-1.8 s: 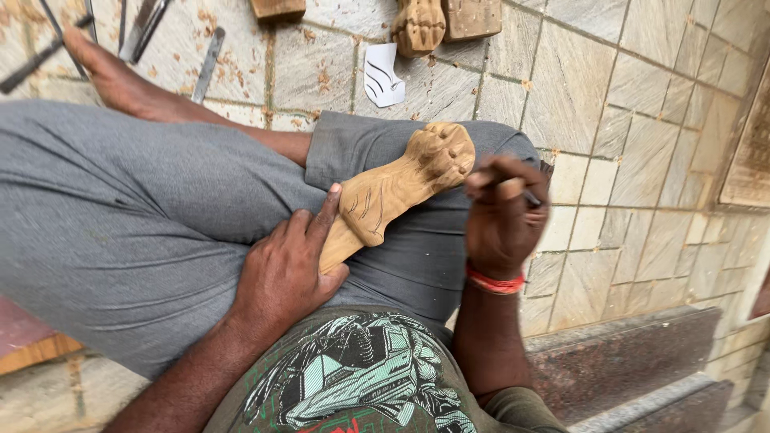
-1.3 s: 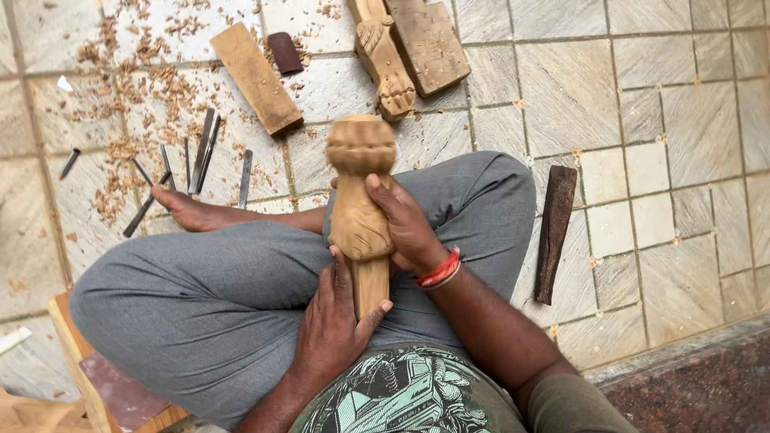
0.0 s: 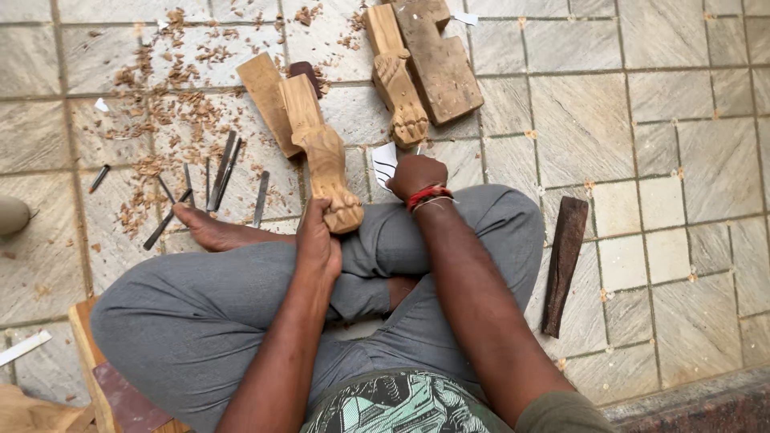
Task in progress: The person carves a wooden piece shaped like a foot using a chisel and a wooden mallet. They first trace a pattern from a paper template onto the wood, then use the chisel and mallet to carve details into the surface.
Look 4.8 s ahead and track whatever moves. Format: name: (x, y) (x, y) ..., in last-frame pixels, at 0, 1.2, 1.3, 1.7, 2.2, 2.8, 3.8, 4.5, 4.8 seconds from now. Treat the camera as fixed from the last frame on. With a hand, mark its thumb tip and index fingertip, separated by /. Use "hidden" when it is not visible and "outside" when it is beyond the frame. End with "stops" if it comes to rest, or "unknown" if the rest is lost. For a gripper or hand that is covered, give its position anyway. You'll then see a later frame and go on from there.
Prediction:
carved wooden paw-shaped leg: (324, 153) (359, 143) (346, 139) (334, 160) (333, 176) (344, 174) stops
white paper template with curved slits: (386, 165) (437, 96) (445, 92) (412, 125) (445, 106) (361, 135) (348, 167) stops
left hand: (323, 195)/(327, 188) (379, 166)/(342, 145) (365, 167)/(350, 146) (334, 176)/(342, 152) (312, 176)/(315, 167) (303, 155)/(314, 156) (318, 168)/(315, 161) (315, 173)/(303, 174) (317, 174)/(308, 174)
right hand: (387, 183)/(407, 178) (440, 108)/(443, 122) (448, 102)/(446, 111) (416, 124)/(415, 139) (443, 115)/(438, 115) (352, 153)/(358, 160) (355, 171)/(359, 162) (353, 178)/(349, 167) (358, 180)/(355, 176)

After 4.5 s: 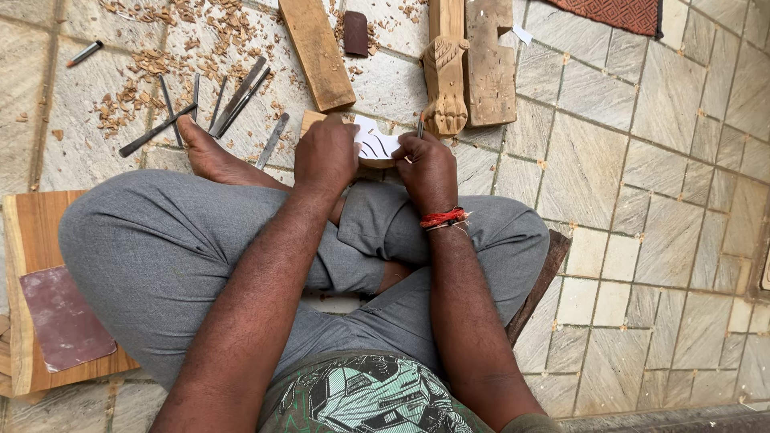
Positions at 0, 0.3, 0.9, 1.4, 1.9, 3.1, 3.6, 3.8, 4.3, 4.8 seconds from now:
black and grey pencil: (420, 130) (419, 129) (401, 125) (395, 126) (395, 131) hidden (422, 127) (423, 129) (422, 129) (414, 130)
left hand: (360, 140)/(344, 137) (358, 142)/(348, 138) (359, 132)/(349, 129) (370, 163)/(357, 156) (369, 154)/(359, 135) (382, 163)/(349, 130) (376, 154)/(353, 133) (377, 157)/(354, 135) (378, 157)/(362, 129) (384, 158)/(356, 130)
right hand: (397, 159)/(397, 146) (399, 163)/(399, 158) (379, 164)/(384, 132) (375, 160)/(376, 131) (375, 165)/(373, 132) (401, 148)/(406, 122) (387, 162)/(395, 136) (387, 163)/(395, 140) (386, 172)/(395, 134) (389, 170)/(392, 135)

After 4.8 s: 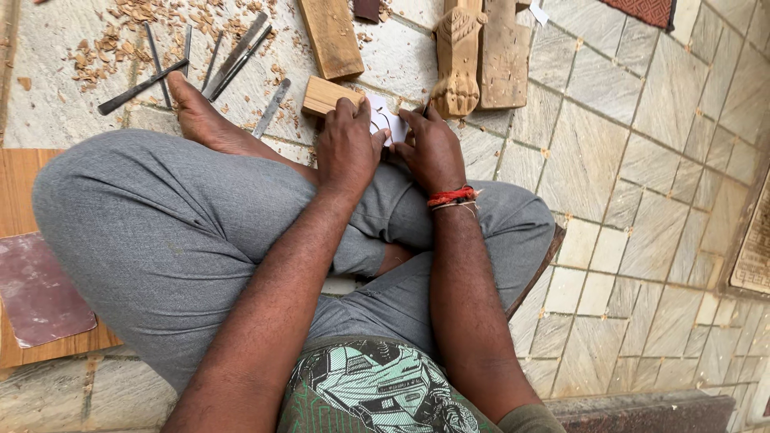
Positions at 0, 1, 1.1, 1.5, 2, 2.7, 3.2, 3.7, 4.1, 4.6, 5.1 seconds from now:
black and grey pencil: (426, 109) (419, 110) (419, 111) (420, 109) (421, 110) (444, 97) (416, 100) (396, 101) (396, 99) (407, 111) (410, 120)
right hand: (394, 150)/(401, 113) (393, 148)/(393, 110) (390, 147)/(393, 108) (392, 145)/(393, 109) (389, 152)/(393, 110) (426, 101)/(445, 60) (423, 83)/(408, 97) (387, 90)/(387, 101) (390, 89)/(393, 100) (404, 106)/(403, 109) (401, 111)/(402, 116)

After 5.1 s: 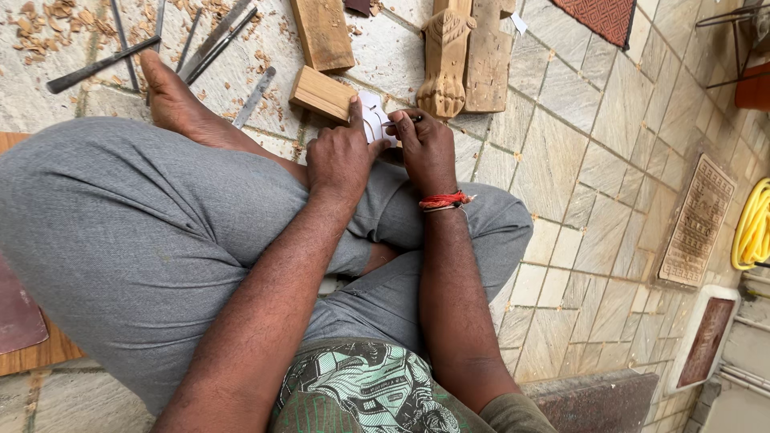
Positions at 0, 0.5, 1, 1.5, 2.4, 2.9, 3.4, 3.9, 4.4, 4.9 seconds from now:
carved wooden paw-shaped leg: (359, 113) (359, 113) (359, 113) (359, 113) (359, 113) (359, 113) (359, 113) (359, 111) (377, 119) (345, 141)
white paper template with curved slits: (374, 118) (370, 120) (371, 120) (366, 112) (367, 106) (372, 119) (379, 120) (411, 105) (408, 108) (406, 112)
black and grey pencil: (403, 121) (399, 132) (403, 119) (385, 115) (377, 121) (406, 120) (400, 109) (394, 99) (421, 130) (455, 203)
left hand: (386, 149)/(350, 99) (387, 151)/(348, 99) (383, 154)/(345, 100) (384, 148)/(351, 96) (381, 147)/(351, 97) (383, 152)/(350, 96) (360, 127)/(363, 83) (299, 104)/(287, 99) (286, 75)/(293, 53) (312, 18)/(328, 32)
right hand: (395, 112)/(393, 117) (395, 119)/(391, 131) (399, 108)/(392, 117) (376, 112)/(379, 114) (367, 116)/(369, 119) (400, 112)/(391, 110) (391, 100)/(405, 84) (373, 137)/(385, 86) (366, 166)/(409, 111) (484, 203)/(450, 205)

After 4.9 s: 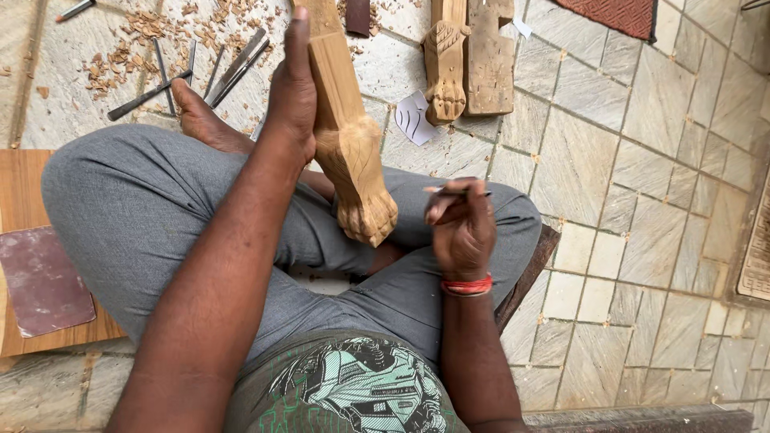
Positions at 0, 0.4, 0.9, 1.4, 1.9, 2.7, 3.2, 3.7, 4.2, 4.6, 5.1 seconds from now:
carved wooden paw-shaped leg: (346, 138) (346, 148) (344, 148) (342, 150) (343, 148) (336, 143) stops
black and grey pencil: (457, 191) (415, 199) (384, 199) (382, 196) (383, 194) (408, 179) (401, 174) (401, 169) (408, 164) (403, 169) (400, 168)
left hand: (297, 29)/(331, 47) (309, 37)/(328, 51) (315, 41)/(337, 67) (312, 39)/(334, 68) (314, 37)/(341, 67) (276, 30)/(307, 41) (266, 54)/(195, 58) (265, 47)/(296, 40) (258, 50)/(287, 42) (271, 52)/(295, 45) (270, 51)/(283, 35)
right hand: (486, 189)/(453, 193) (400, 191)/(399, 187) (367, 195)/(372, 191) (365, 191)/(371, 189) (366, 190)/(370, 188) (391, 175)/(393, 167) (381, 168)/(384, 160) (384, 163)/(384, 157) (391, 161)/(390, 153) (385, 167)/(384, 159) (381, 167)/(380, 161)

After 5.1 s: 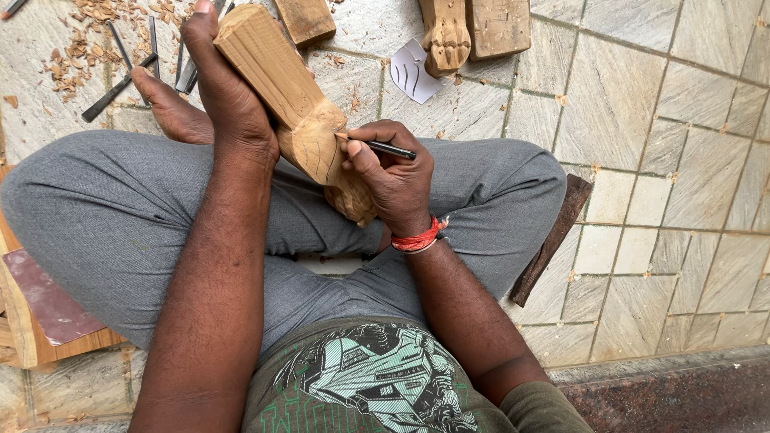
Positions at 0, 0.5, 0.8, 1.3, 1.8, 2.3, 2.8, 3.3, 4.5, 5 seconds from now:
carved wooden paw-shaped leg: (308, 129) (306, 123) (308, 123) (310, 118) (314, 116) stops
black and grey pencil: (378, 146) (376, 147) (373, 153) (370, 153) (367, 152) (356, 159) (360, 163) (348, 134) (357, 129) (355, 139)
left hand: (199, 30)/(227, 3) (202, 29)/(239, 14) (192, 30)/(238, 9) (194, 24)/(259, 23) (211, 27)/(262, 25) (214, 23)/(256, 22) (216, 24)/(262, 23) (206, 22)/(261, 23) (223, 28)/(262, 22) (222, 28)/(255, 20)
right hand: (355, 148)/(354, 140) (354, 146)/(355, 139) (351, 149)/(350, 145) (347, 150)/(347, 146) (345, 152)/(347, 148) (330, 156)/(334, 151) (338, 166)/(338, 163) (328, 124)/(322, 117) (341, 128)/(335, 122) (335, 133)/(332, 134)

